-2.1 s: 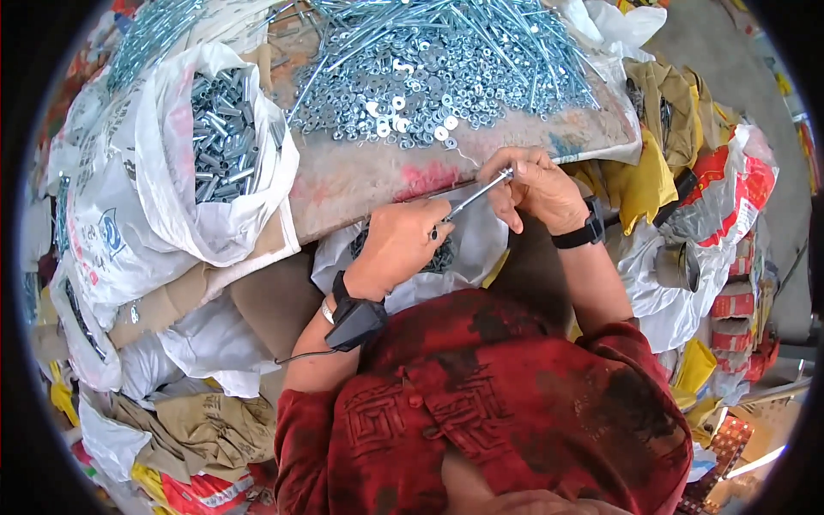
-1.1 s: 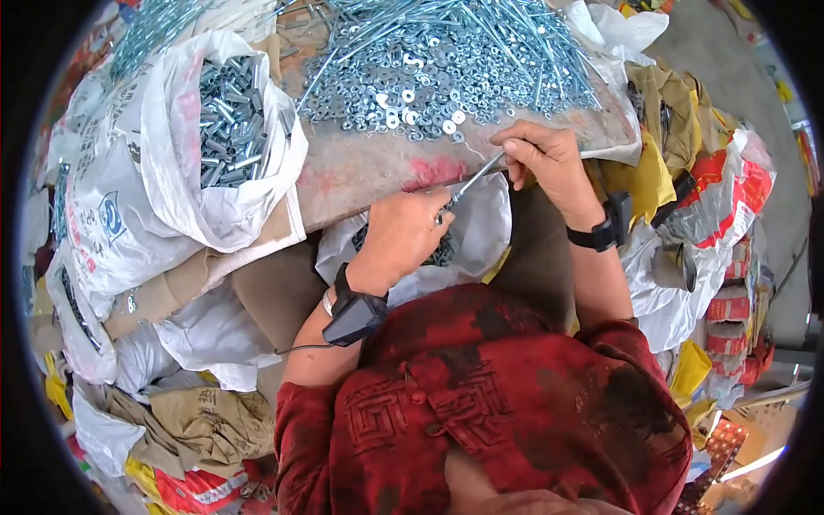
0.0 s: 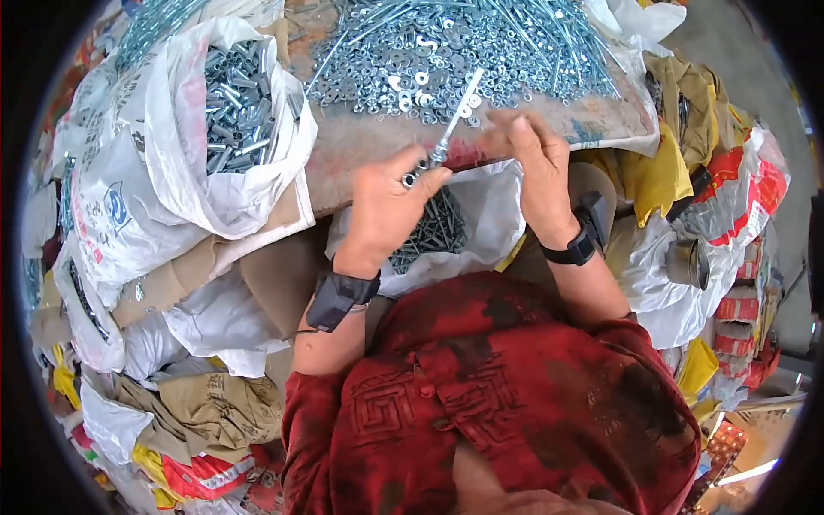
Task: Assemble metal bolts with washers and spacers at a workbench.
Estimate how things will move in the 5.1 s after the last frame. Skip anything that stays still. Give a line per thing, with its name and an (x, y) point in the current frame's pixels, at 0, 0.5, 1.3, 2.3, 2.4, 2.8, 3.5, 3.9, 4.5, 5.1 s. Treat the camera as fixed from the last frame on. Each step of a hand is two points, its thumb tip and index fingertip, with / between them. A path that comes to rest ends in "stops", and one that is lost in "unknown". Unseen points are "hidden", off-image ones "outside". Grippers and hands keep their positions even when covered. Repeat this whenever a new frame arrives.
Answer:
long silver bolt: (457, 116) (494, 154) hidden hidden hidden hidden hidden hidden hidden hidden
long silver bolt: hidden hidden hidden (518, 119) (511, 126) (528, 139) (432, 173) (425, 128) (434, 132) (493, 177)
handful of metal spacer sleeves: (411, 178) (457, 207) (400, 166) (405, 160) (413, 165) (429, 174) (405, 178) (410, 174) (417, 171) (458, 204)
left hand: (451, 177)/(437, 170) (469, 197)/(454, 191) (412, 149)/(425, 152) (436, 158)/(442, 151) (449, 167)/(448, 155) (463, 184)/(456, 174) (428, 153)/(439, 172) (448, 165)/(446, 170) (454, 168)/(448, 178) (468, 207)/(456, 198)
right hand: (513, 115)/(486, 121) (477, 144)/(494, 163) (562, 87)/(550, 78) (600, 115)/(578, 102) (592, 113)/(570, 103) (597, 129)/(578, 118) (446, 201)/(458, 211) (521, 111)/(518, 105) (511, 102)/(520, 98) (541, 142)/(541, 146)

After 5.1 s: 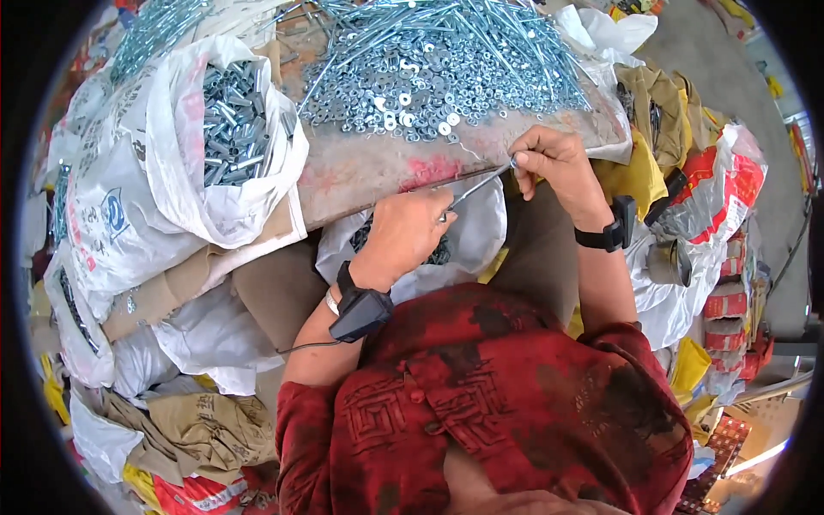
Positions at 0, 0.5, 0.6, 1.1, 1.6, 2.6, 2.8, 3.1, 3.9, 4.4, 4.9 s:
long silver bolt: (474, 189) (459, 155) (450, 151) (471, 171) (476, 179) (344, 108) (451, 146) (463, 154) (453, 220) hidden hidden
handful of metal spacer sleeves: (442, 216) (426, 199) (419, 196) (433, 208) (433, 211) (333, 159) (397, 189) (418, 199) (410, 231) (404, 193) (394, 180)
small silver washer: (512, 164) (444, 186) (437, 183) (451, 198) hidden hidden hidden hidden hidden hidden hidden
left hand: (452, 218)/(440, 210) (452, 205)/(447, 200) (449, 201)/(444, 199) (454, 215)/(448, 209) (449, 215)/(436, 203) (377, 159)/(371, 159) (430, 186)/(417, 179) (437, 200)/(427, 187) (427, 249)/(424, 239) (418, 177)/(423, 185) (381, 149)/(407, 152)
right hand: (518, 154)/(517, 158) (496, 105)/(501, 100) (490, 108)/(499, 104) (498, 141)/(486, 135) (515, 150)/(510, 148) (427, 183)/(408, 154) (455, 141)/(440, 138) (447, 138)/(443, 149) (466, 214)/(460, 205) (522, 83)/(530, 79) (511, 136)/(515, 133)

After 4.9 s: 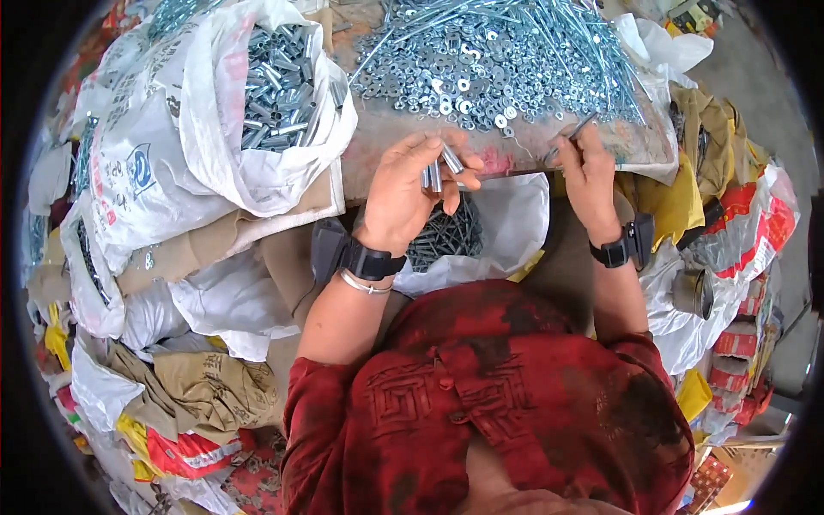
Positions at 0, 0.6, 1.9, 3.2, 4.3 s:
long silver bolt: (569, 138) (465, 190) (441, 138) (511, 174) (525, 179)
left hand: (432, 135)/(457, 141) (424, 134)/(424, 146) (469, 155)/(470, 170) (478, 208)/(471, 198) (482, 200)/(481, 191)
right hand: (563, 139)/(567, 136) (490, 210)/(495, 210) (502, 131)/(511, 124) (558, 146)/(553, 151) (559, 148)/(537, 142)

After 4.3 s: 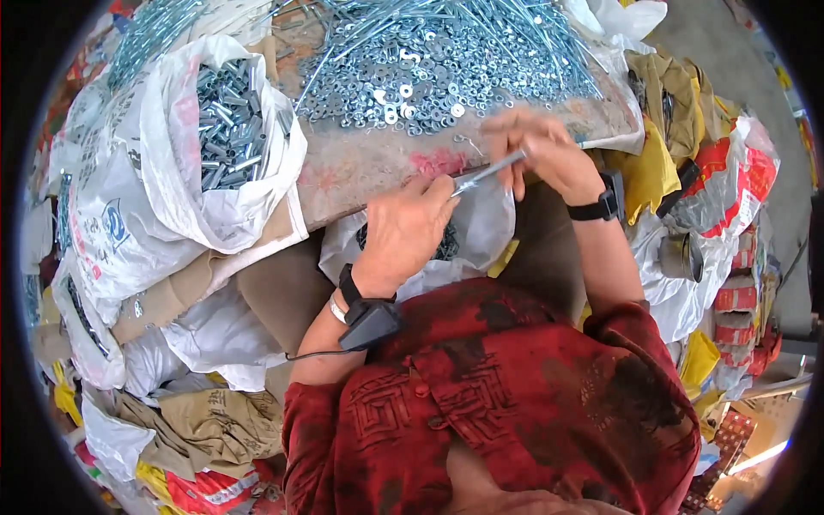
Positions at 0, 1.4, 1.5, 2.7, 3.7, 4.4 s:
long silver bolt: (484, 174) (460, 147) (460, 149) (452, 128) hidden hidden
small silver washer: hidden (445, 177) (446, 178) (429, 161) hidden hidden
left hand: (444, 201)/(441, 192) (445, 202)/(435, 191) (444, 202)/(434, 191) (430, 181)/(419, 168) (412, 162)/(423, 167) (380, 151)/(406, 142)
right hand: (513, 137)/(490, 134) (488, 100)/(485, 93) (488, 104)/(484, 97) (472, 122)/(457, 128) (513, 60)/(518, 59) (559, 77)/(559, 78)

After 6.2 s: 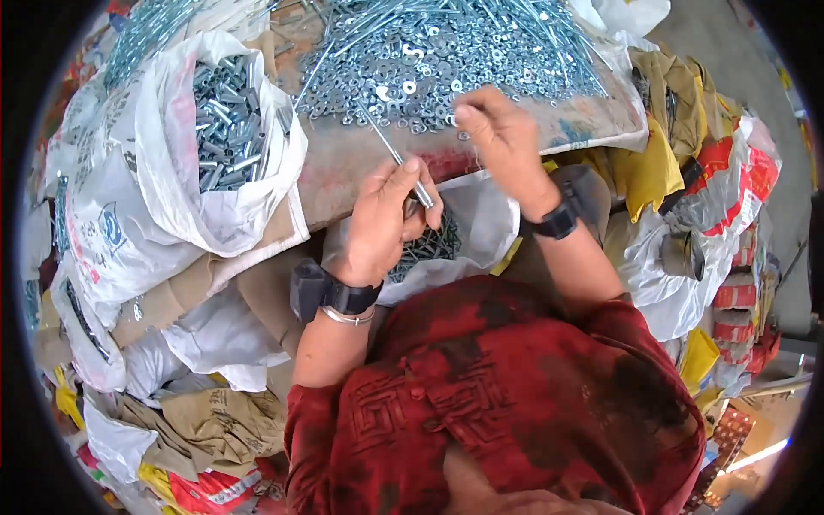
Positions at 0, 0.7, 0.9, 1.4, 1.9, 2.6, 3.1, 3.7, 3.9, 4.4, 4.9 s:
long silver bolt: (395, 154) (398, 146) (404, 146) (423, 150) (426, 151) (482, 184) (449, 154) (483, 160) (486, 155) (461, 143) (475, 158)
small silver washer: hidden hidden hidden hidden hidden (521, 167) (446, 179) hidden hidden hidden hidden
left hand: (415, 165)/(428, 179) (430, 163)/(434, 175) (437, 167)/(440, 177) (449, 177)/(448, 189) (454, 183)/(449, 195) (451, 209)/(441, 204) (455, 206)/(445, 203) (455, 200)/(439, 193) (461, 197)/(446, 189) (434, 178)/(419, 175) (446, 187)/(434, 180)
right hand: (434, 141)/(434, 133) (456, 125)/(465, 115) (457, 124)/(469, 116) (494, 111)/(497, 104) (481, 127)/(482, 118) (519, 164)/(512, 166) (491, 93)/(504, 85) (490, 163)/(480, 156) (455, 165)/(444, 157) (483, 127)/(451, 131) (463, 156)/(475, 177)

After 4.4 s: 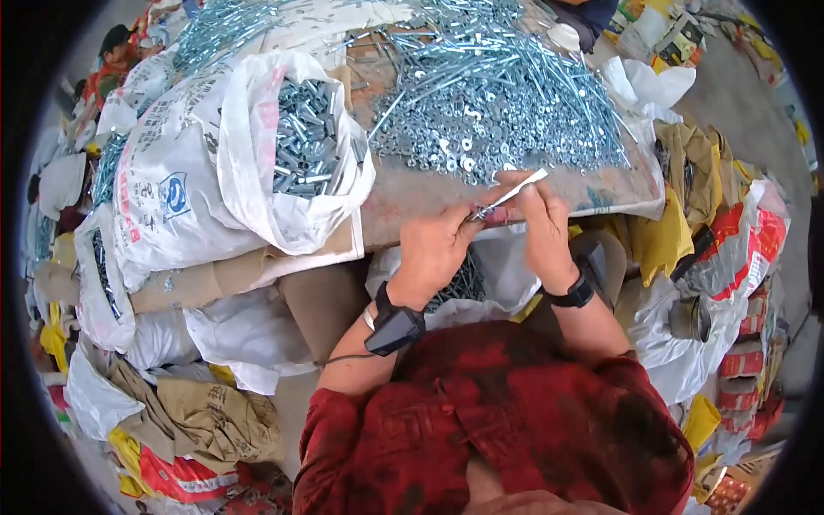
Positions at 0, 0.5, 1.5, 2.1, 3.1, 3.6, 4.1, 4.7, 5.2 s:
long silver bolt: (507, 196) (516, 211) (414, 80) hidden hidden hidden hidden hidden hidden
long silver bolt: hidden hidden hidden (539, 192) (447, 206) (450, 196) (453, 187) (501, 204) (528, 224)
small silver washer: hidden hidden hidden hidden hidden hidden hidden (528, 174) (564, 204)
left hand: (480, 223)/(467, 219) (489, 232)/(481, 224) (405, 118)/(398, 120) (407, 163)/(439, 156) (425, 170)/(445, 163) (460, 203)/(472, 211) (470, 195)/(470, 210) (490, 239)/(479, 238) (496, 250)/(484, 244)
right hand: (527, 184)/(500, 185) (507, 207)/(514, 227) (530, 208)/(528, 201) (564, 179)/(562, 178) (454, 219)/(460, 226) (436, 192)/(446, 170) (520, 177)/(526, 173) (531, 179)/(533, 182) (569, 198)/(564, 201)

